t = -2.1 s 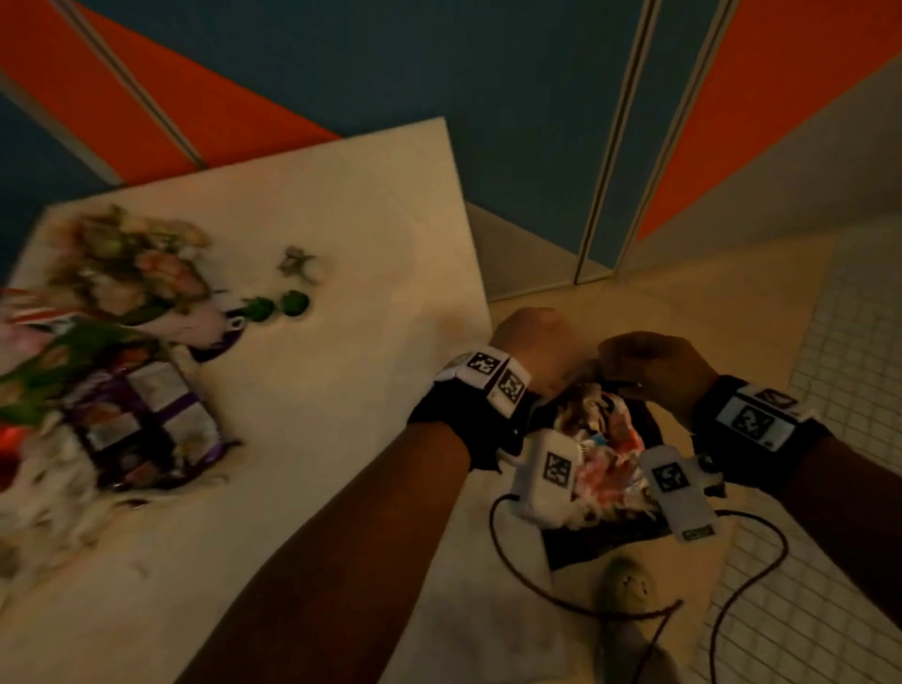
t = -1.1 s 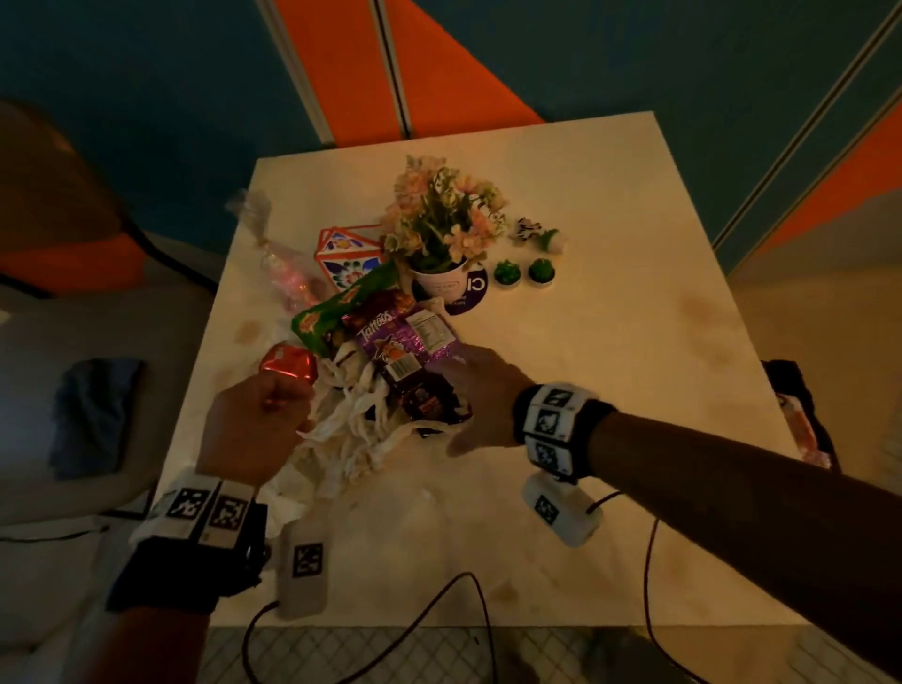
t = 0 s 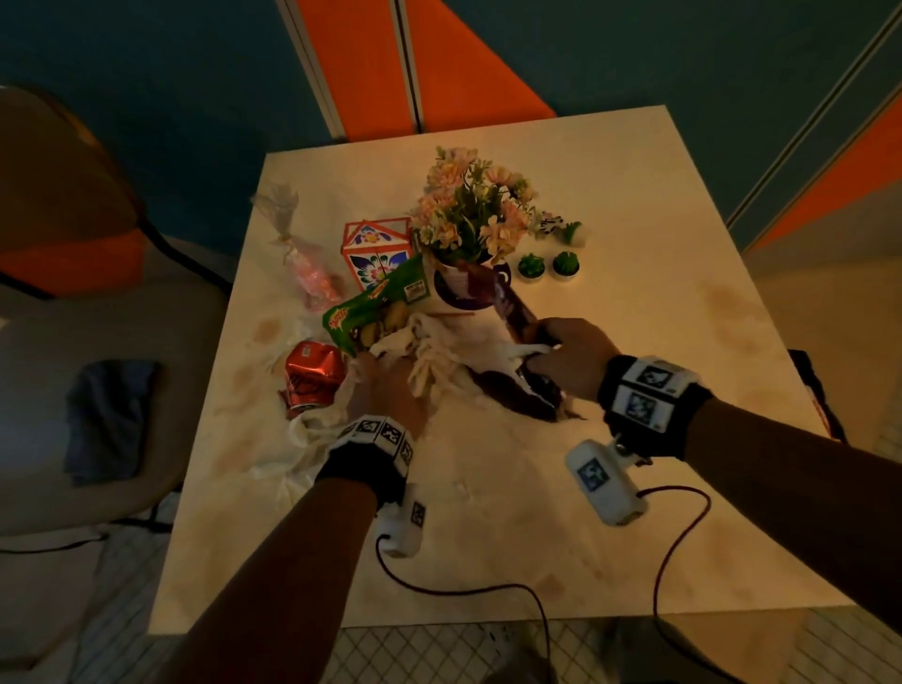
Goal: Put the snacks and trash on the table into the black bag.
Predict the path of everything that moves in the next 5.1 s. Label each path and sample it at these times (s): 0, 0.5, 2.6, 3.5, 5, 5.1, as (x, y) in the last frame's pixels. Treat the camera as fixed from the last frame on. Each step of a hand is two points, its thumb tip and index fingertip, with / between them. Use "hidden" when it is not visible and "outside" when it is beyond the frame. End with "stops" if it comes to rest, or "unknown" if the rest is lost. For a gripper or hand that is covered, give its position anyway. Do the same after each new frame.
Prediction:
purple snack bag: (510, 310) (575, 310) outside (822, 397) (796, 397) (796, 397)
bunch of white tissue strips: (426, 355) (420, 353) outside (786, 398) hidden hidden
left hand: (428, 394)/(407, 361) (387, 346)/(391, 320) (876, 278)/outside (817, 431)/(772, 407) (886, 358)/(838, 339) outside/(889, 318)
right hand: (530, 360)/(523, 358) (603, 327)/(599, 319) outside (824, 430)/(819, 431) (898, 421)/(874, 395) outside/(897, 386)

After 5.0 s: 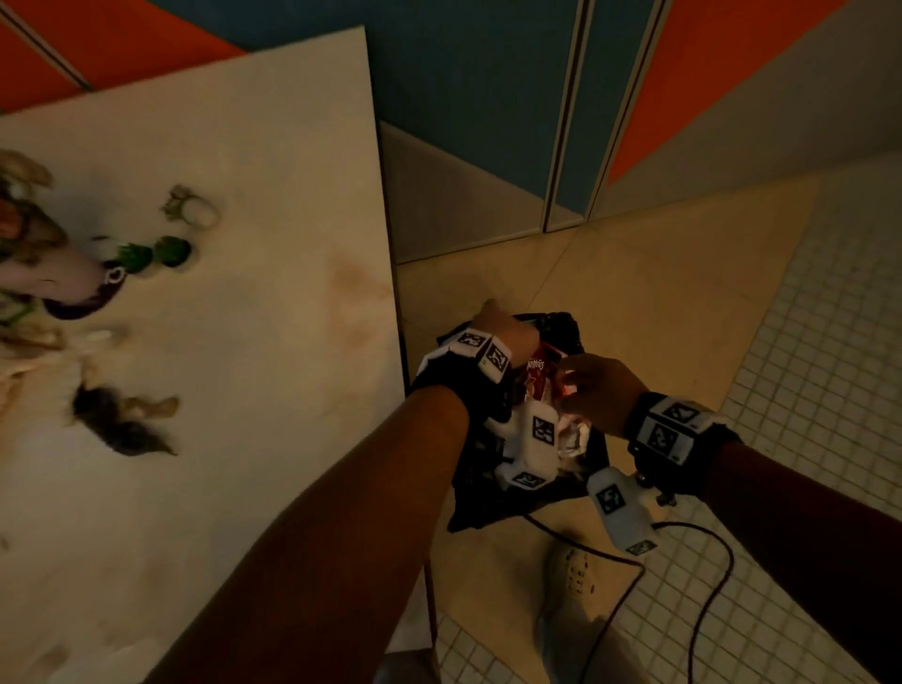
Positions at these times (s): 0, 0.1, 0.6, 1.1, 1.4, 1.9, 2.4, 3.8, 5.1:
dark peel scrap with thin stick: (118, 424) (118, 424) (118, 424) (118, 424) (118, 424) (85, 415) (69, 401) (135, 382) (619, 546)
tangled white tissue with dark scrap: outside outside outside outside outside (47, 380) (4, 410) outside (395, 415)
left hand: (531, 333)/(508, 310) (523, 313)/(517, 286) (1, 369)/(16, 355) outside outside outside outside outside (332, 365)/(264, 348)
right hand: (559, 404)/(558, 370) (556, 384)/(552, 364) (335, 323)/(338, 312) (66, 440)/(100, 388) (59, 445)/(106, 376) (49, 421)/(66, 418) (32, 402)/(33, 389) (106, 378)/(60, 367) (633, 550)/(624, 554)

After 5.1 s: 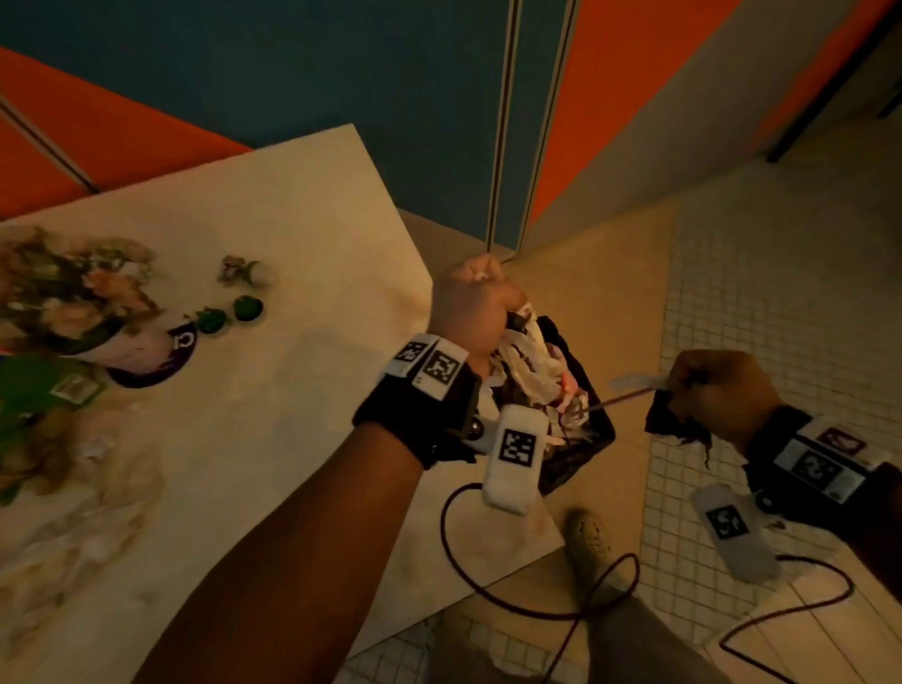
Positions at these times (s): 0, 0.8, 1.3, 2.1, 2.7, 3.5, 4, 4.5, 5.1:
tangled white tissue with dark scrap: (524, 360) (556, 385) hidden hidden hidden hidden hidden hidden hidden
green snack bag with brown paper: (39, 399) (39, 399) (39, 399) (39, 399) (39, 399) (49, 397) (94, 399) (106, 416) outside
shredded white tissue: hidden hidden hidden hidden hidden (104, 502) (104, 502) (113, 505) (211, 387)
left hand: (522, 310)/(500, 298) (536, 365)/(535, 367) unknown
right hand: (686, 407)/(686, 401) (579, 390)/(584, 386) unknown

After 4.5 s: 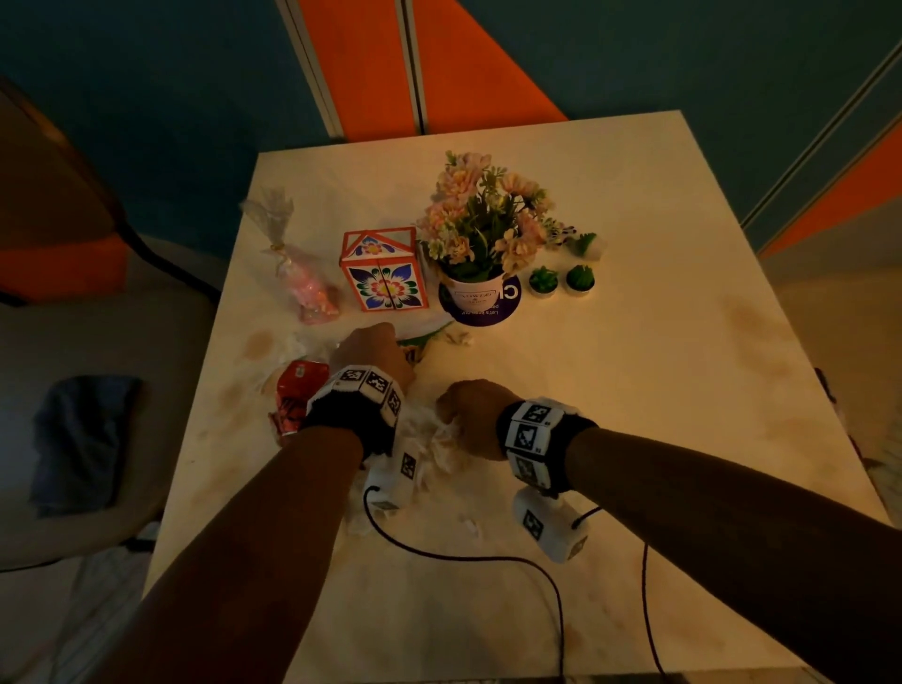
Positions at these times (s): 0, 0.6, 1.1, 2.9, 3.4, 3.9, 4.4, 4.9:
green snack bag with brown paper: (420, 340) (332, 323) (599, 278) hidden hidden outside hidden hidden
shredded white tissue: (443, 426) (608, 354) (880, 383) hidden outside hidden hidden hidden
left hand: (409, 363)/(393, 345) (384, 367)/(397, 360) (682, 351)/(693, 321) unknown
right hand: (462, 433)/(442, 417) (618, 364)/(637, 345) (888, 382)/(884, 376) unknown

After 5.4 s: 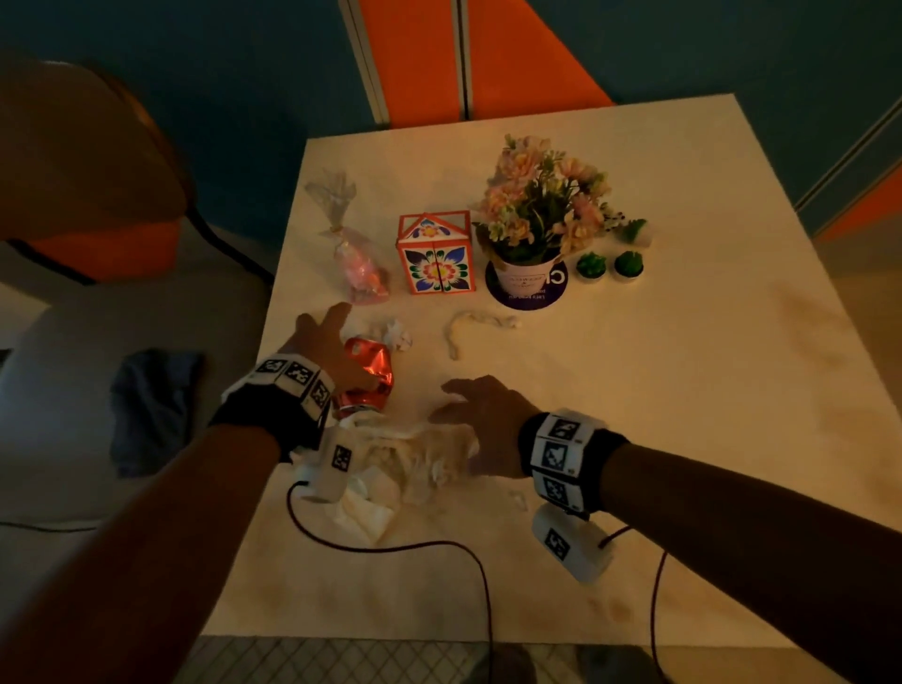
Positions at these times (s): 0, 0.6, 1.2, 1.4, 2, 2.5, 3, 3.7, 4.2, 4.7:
crushed red soda can: (366, 374) (381, 378) (374, 395) (376, 396) (354, 421) (359, 427) (570, 409) (895, 414) outside outside
white tissue piece: (430, 454) (430, 454) (430, 454) (430, 454) (442, 470) (464, 464) (698, 401) outside outside outside
left hand: (377, 384)/(346, 306) (392, 387)/(373, 350) (397, 390)/(383, 333) (401, 384)/(396, 345) (374, 403)/(370, 359) (383, 409)/(372, 353) (573, 378)/(559, 324) (882, 389)/(841, 346) outside outside/(876, 383)
right hand: (460, 467)/(428, 414) (456, 451)/(451, 444) (547, 386)/(536, 389) (570, 379)/(557, 382) (439, 496)/(459, 456) (465, 478)/(477, 453) (701, 381)/(694, 376) outside outside outside/(893, 456)

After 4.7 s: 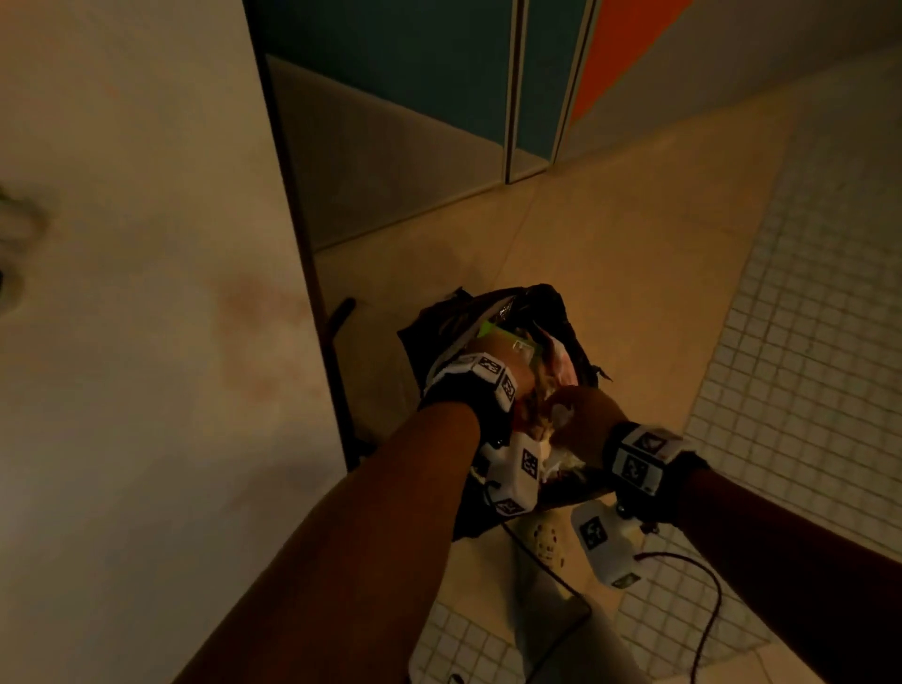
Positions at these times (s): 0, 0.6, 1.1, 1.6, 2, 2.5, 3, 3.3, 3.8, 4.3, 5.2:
crushed red soda can: (530, 409) hidden hidden outside hidden hidden hidden hidden hidden hidden hidden
white tissue piece: (561, 420) (568, 435) (576, 450) hidden hidden hidden hidden hidden hidden hidden hidden
left hand: (521, 386)/(496, 332) (534, 399)/(512, 360) (534, 315)/(516, 308) outside outside outside outside outside outside outside outside
right hand: (558, 425)/(546, 411) (534, 440)/(530, 385) (555, 395)/(552, 365) outside/(68, 466) outside outside outside outside outside outside outside

